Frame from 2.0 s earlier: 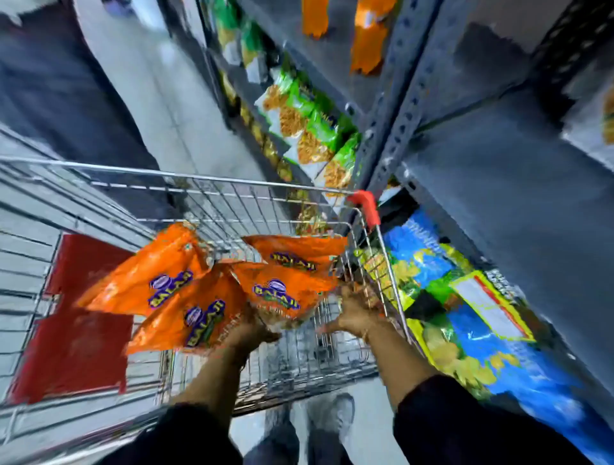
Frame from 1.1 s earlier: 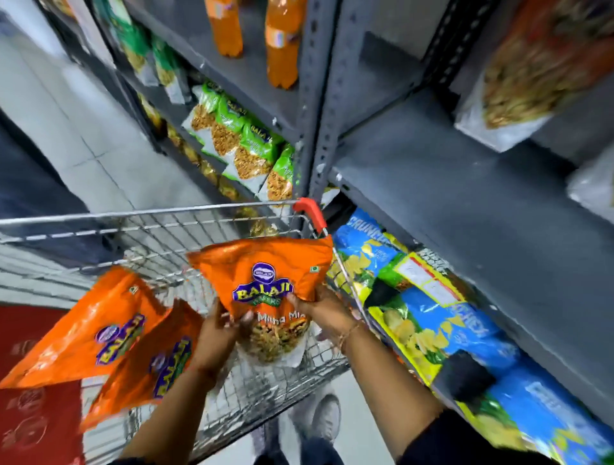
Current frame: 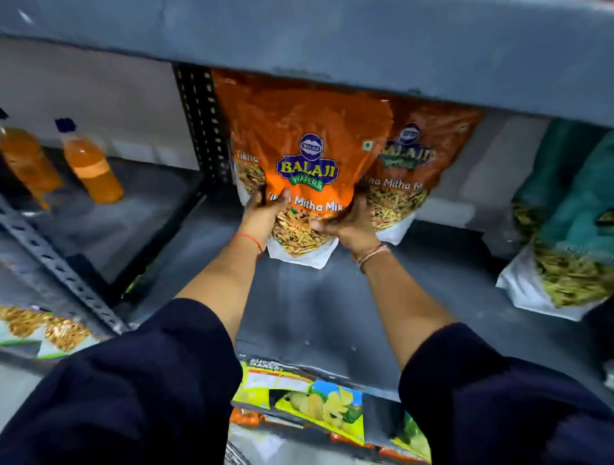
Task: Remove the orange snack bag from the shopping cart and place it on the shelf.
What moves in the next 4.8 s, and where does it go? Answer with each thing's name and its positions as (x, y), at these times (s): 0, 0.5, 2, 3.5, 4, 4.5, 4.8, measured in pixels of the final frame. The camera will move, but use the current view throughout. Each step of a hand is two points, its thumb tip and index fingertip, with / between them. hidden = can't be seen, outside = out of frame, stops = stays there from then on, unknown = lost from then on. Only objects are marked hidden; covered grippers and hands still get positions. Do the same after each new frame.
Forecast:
orange Balaji snack bag: outside outside (295, 220) (424, 211) stops
left hand: (296, 192)/(288, 185) (172, 396)/(172, 382) (270, 317)/(239, 281) (201, 433)/(180, 435) unknown
right hand: (299, 221)/(331, 194) (179, 396)/(215, 337) (285, 340)/(310, 279) (194, 414)/(233, 339) outside outside outside

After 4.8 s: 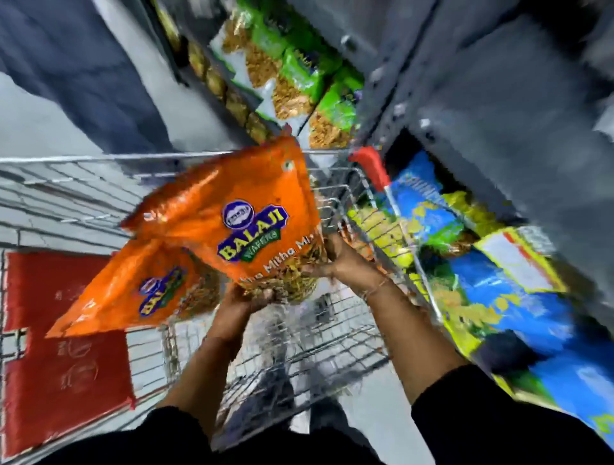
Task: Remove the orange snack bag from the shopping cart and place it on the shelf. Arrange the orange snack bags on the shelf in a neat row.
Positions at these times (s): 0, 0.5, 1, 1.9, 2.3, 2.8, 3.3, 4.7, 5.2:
orange Balaji snack bag: (248, 225) outside outside outside stops
orange Balaji snack bag: (144, 288) (144, 288) (144, 288) (144, 288) (171, 269) (199, 249) (510, 189) outside outside
left hand: (279, 295)/(265, 267) outside outside unknown
right hand: (312, 272)/(311, 240) outside outside (270, 280)/(296, 202) (218, 292)/(212, 236) (229, 283)/(231, 256) (492, 311)/(517, 261) outside outside

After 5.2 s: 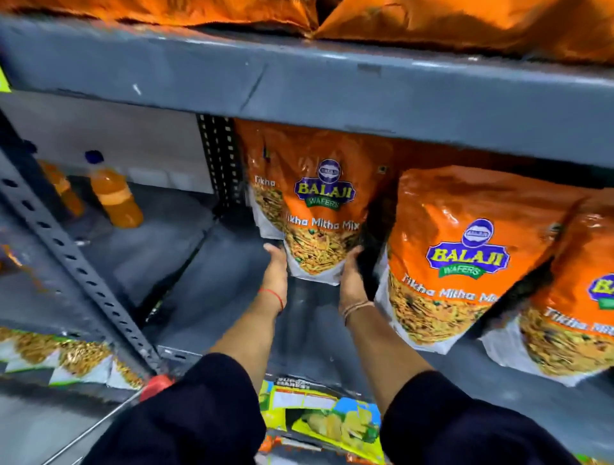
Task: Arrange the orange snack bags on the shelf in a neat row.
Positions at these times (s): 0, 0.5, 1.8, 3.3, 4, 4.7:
orange Balaji snack bag: (324, 201) (273, 194) (280, 135) stops
orange Balaji snack bag: (460, 159) (460, 159) (460, 159) (410, 220) (434, 150) (434, 150)
orange Balaji snack bag: (465, 259) (465, 259) (277, 242) (229, 241) stops
orange Balaji snack bag: (580, 297) (580, 297) (580, 297) (580, 297) (599, 277) (412, 267)
right hand: (352, 246)/(343, 255) (301, 246)/(309, 247) (283, 324)/(304, 296) (390, 285)/(417, 264) (585, 355)/(613, 338) (416, 358)/(430, 320)

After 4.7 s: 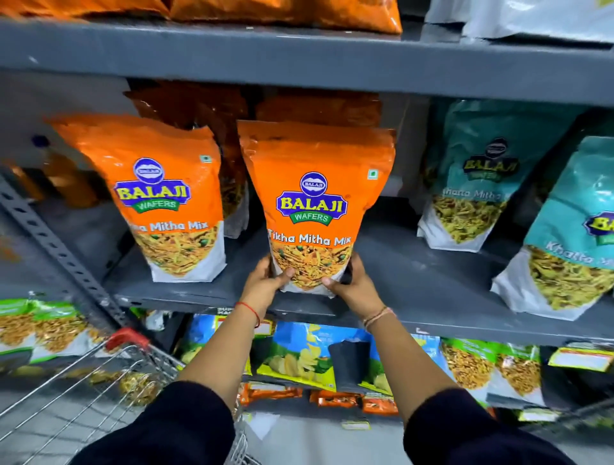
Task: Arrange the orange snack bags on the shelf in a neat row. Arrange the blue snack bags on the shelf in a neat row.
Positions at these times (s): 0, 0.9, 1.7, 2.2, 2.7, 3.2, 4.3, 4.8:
orange Balaji snack bag: (158, 197) (158, 197) (161, 196) (158, 198) (247, 250) (247, 250) (247, 250) hidden
orange Balaji snack bag: (312, 206) (304, 204) (305, 204) (303, 204) (289, 208) stops
teal Balaji snack bag: (576, 235) (576, 235) (576, 235) (576, 235) (576, 235) outside (529, 226) (532, 227)
left hand: (296, 271)/(289, 252) (250, 265)/(229, 261) (210, 271)/(143, 263) (206, 275)/(141, 268) (449, 309)/(414, 279) (549, 298)/(498, 263) (467, 298)/(441, 272) (606, 334)/(545, 310)
right hand: (323, 279)/(338, 251) (310, 280)/(327, 252) (301, 290)/(328, 262) (300, 290)/(329, 263) (486, 323)/(496, 310) (566, 313)/(587, 271) (498, 308)/(512, 281) outside

